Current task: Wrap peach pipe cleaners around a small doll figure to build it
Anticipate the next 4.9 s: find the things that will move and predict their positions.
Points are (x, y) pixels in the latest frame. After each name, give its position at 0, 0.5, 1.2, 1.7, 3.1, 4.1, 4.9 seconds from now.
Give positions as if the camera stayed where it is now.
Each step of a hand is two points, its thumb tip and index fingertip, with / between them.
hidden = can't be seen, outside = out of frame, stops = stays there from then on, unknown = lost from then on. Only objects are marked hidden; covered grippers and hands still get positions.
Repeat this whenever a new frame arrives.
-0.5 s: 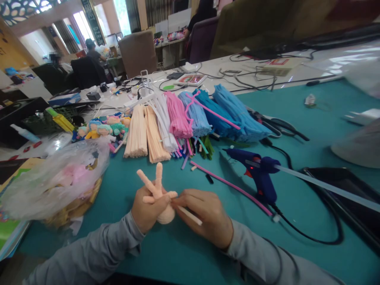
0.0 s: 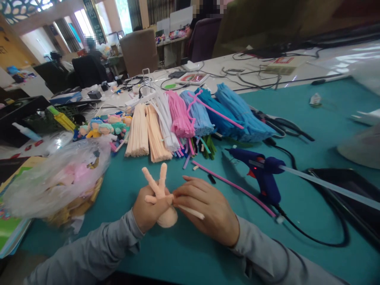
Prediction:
peach pipe cleaner doll: (162, 198) (164, 199) (169, 207) (170, 214) (164, 198) (171, 211) (170, 213)
single peach pipe cleaner: (191, 211) (188, 210) (183, 185) (180, 192) hidden hidden hidden
left hand: (171, 195)/(169, 199) (171, 197)/(169, 199) (176, 207)/(177, 210) (179, 213)/(177, 215) (170, 196)/(171, 195) (175, 212)/(173, 212) (174, 213)/(187, 203)
right hand: (178, 200)/(173, 205) (179, 199)/(173, 203) (174, 200)/(185, 205) (174, 203)/(178, 206) (178, 198)/(172, 202) (177, 209)/(182, 212) (173, 207)/(186, 209)

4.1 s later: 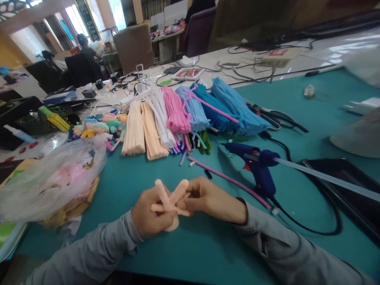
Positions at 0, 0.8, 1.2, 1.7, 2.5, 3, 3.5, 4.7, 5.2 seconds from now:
peach pipe cleaner doll: (168, 207) (166, 210) (162, 202) (159, 193) (163, 195) (168, 202) (168, 206) (162, 191) (163, 193)
left hand: (172, 209)/(170, 209) (171, 209)/(184, 199) (167, 200)/(175, 195) (163, 190)/(164, 192) (165, 197)/(166, 195) (169, 203)/(169, 205) (173, 210)/(180, 196) (170, 190)/(166, 189) (172, 189)/(165, 191)
right hand: (174, 205)/(179, 208) (169, 203)/(182, 204) (166, 195)/(173, 203) (172, 196)/(171, 203) (176, 195)/(172, 200) (170, 199)/(178, 203) (173, 199)/(177, 202) (171, 186)/(173, 198) (175, 194)/(176, 201)

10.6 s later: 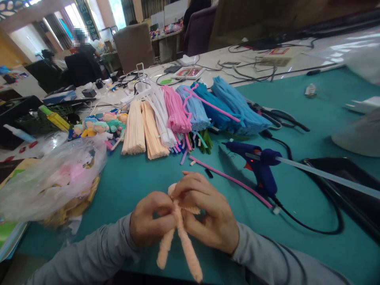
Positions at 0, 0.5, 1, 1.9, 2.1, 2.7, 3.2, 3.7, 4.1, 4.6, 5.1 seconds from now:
peach pipe cleaner doll: (178, 214) (173, 202) (172, 201) (173, 204) (171, 199) (172, 200) (170, 196) (172, 198) (172, 199) (167, 190) (165, 188)
left hand: (171, 218)/(173, 216) (161, 199)/(167, 200) (170, 193)/(171, 194) (179, 206)/(175, 195) (174, 197)/(172, 185) (176, 200)/(174, 187) (171, 192)/(169, 192) (174, 196)/(174, 195) (175, 198)/(174, 191) (168, 188)/(166, 178) (165, 183)/(165, 177)
right hand: (182, 204)/(184, 215) (182, 194)/(177, 195) (182, 193)/(178, 197) (182, 198)/(180, 204) (180, 190)/(176, 194) (179, 193)/(177, 197) (181, 191)/(173, 188) (179, 192)/(178, 197) (182, 192)/(178, 197) (177, 185)/(179, 188) (181, 178)/(177, 179)

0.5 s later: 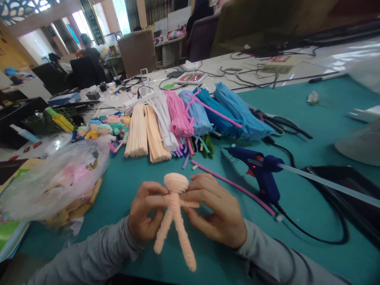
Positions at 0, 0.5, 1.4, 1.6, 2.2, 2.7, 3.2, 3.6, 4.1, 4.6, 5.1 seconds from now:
peach pipe cleaner doll: (175, 206) (174, 205) (174, 208) (173, 203) (174, 204) (172, 200) (174, 202) (174, 203) (169, 194) (167, 192) (174, 206)
left hand: (163, 203)/(169, 204) (172, 197)/(173, 198) (181, 210)/(177, 199) (176, 201)/(174, 189) (178, 204)/(176, 191) (173, 196)/(171, 195) (176, 200)/(176, 199) (177, 202)/(176, 195) (170, 192)/(168, 181) (167, 187)/(167, 180) (175, 198)/(180, 199)
right hand: (184, 198)/(180, 200) (184, 197)/(180, 201) (184, 202)/(182, 208) (182, 194)/(178, 198) (181, 197)/(179, 201) (183, 195)/(176, 192) (181, 196)/(180, 201) (184, 196)/(180, 202) (179, 189)/(181, 193) (183, 183)/(179, 183) (176, 196)/(170, 184)

